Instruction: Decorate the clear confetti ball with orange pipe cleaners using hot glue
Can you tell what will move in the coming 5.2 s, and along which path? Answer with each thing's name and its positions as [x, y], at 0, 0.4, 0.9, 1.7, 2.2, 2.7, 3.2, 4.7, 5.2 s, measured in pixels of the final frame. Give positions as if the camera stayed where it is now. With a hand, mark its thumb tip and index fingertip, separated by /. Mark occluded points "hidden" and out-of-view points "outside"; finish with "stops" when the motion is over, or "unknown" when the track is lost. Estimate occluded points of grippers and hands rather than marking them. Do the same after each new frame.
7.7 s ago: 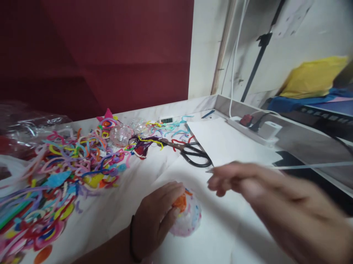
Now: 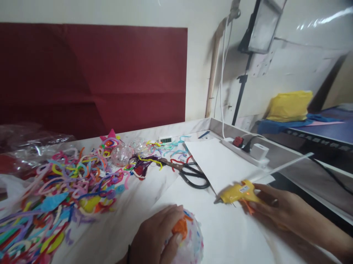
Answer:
clear confetti ball with orange pipe cleaner top: [185, 237] [185, 238] [186, 243] [185, 240] [186, 237] [185, 235] [183, 236] [181, 257] [180, 254]
white paper work sheet: [215, 246] [215, 246] [215, 246] [215, 246] [215, 246] [215, 246] [215, 246] [198, 218] outside
left hand: [180, 237]/[184, 214] [179, 234]/[185, 212] [179, 234]/[185, 213] [182, 235]/[186, 214] [179, 233]/[187, 214] [179, 235]/[187, 223] [182, 240]/[184, 219] unknown

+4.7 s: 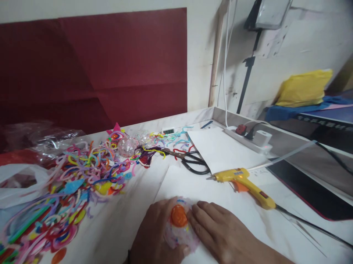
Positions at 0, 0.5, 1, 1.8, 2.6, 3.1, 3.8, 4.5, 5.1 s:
clear confetti ball with orange pipe cleaner top: [180, 225] [181, 225] [182, 223] [173, 230] [172, 229] [171, 227] [173, 226] stops
yellow hot glue gun: [241, 180] [241, 180] [241, 180] [241, 180] [241, 180] [241, 180] [241, 180] [231, 175] [224, 156]
white paper work sheet: [196, 197] [196, 257] outside [192, 260] [187, 231] stops
right hand: [201, 231]/[186, 217] [202, 229]/[184, 213] [202, 218]/[183, 206] [188, 217]/[172, 209] [188, 218]/[170, 211] [190, 215]/[168, 205] [188, 219]/[169, 210] [241, 185]/[237, 174] [233, 164]/[227, 159]

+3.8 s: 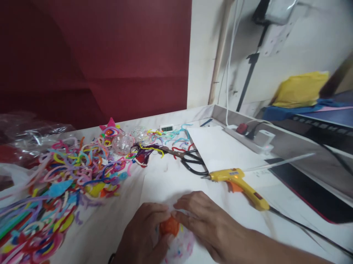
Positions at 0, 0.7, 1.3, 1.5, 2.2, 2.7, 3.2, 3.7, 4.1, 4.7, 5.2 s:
clear confetti ball with orange pipe cleaner top: [175, 236] [173, 233] [173, 233] [173, 231] [173, 225] [172, 227] [173, 229] [173, 238] stops
yellow hot glue gun: [237, 180] [234, 176] [227, 156] [223, 155] [224, 161] [217, 156] [223, 160] [228, 158] [237, 176] [245, 204] [238, 210]
right hand: [192, 227]/[171, 218] [245, 187]/[240, 175] [236, 165]/[229, 160] [234, 165]/[226, 159] [193, 168]/[188, 174] [212, 157]/[214, 160] [219, 165]/[228, 170] [227, 168]/[233, 173] [243, 199]/[232, 188] [243, 229]/[227, 210] [238, 234]/[223, 210]

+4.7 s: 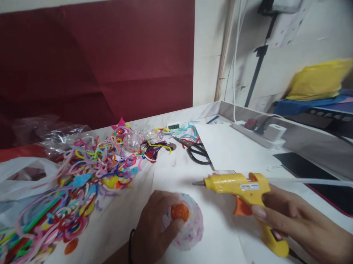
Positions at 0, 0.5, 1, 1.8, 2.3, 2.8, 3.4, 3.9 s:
yellow hot glue gun: [251, 191] [245, 197] [241, 201] [236, 196] [257, 170] [242, 164] [241, 168] [241, 168]
right hand: [249, 213]/[234, 198] [245, 218]/[230, 199] [239, 215]/[227, 203] [232, 211]/[224, 204] [252, 177]/[250, 182] [242, 164]/[247, 170] [189, 211]/[178, 209] [191, 210]/[185, 207]

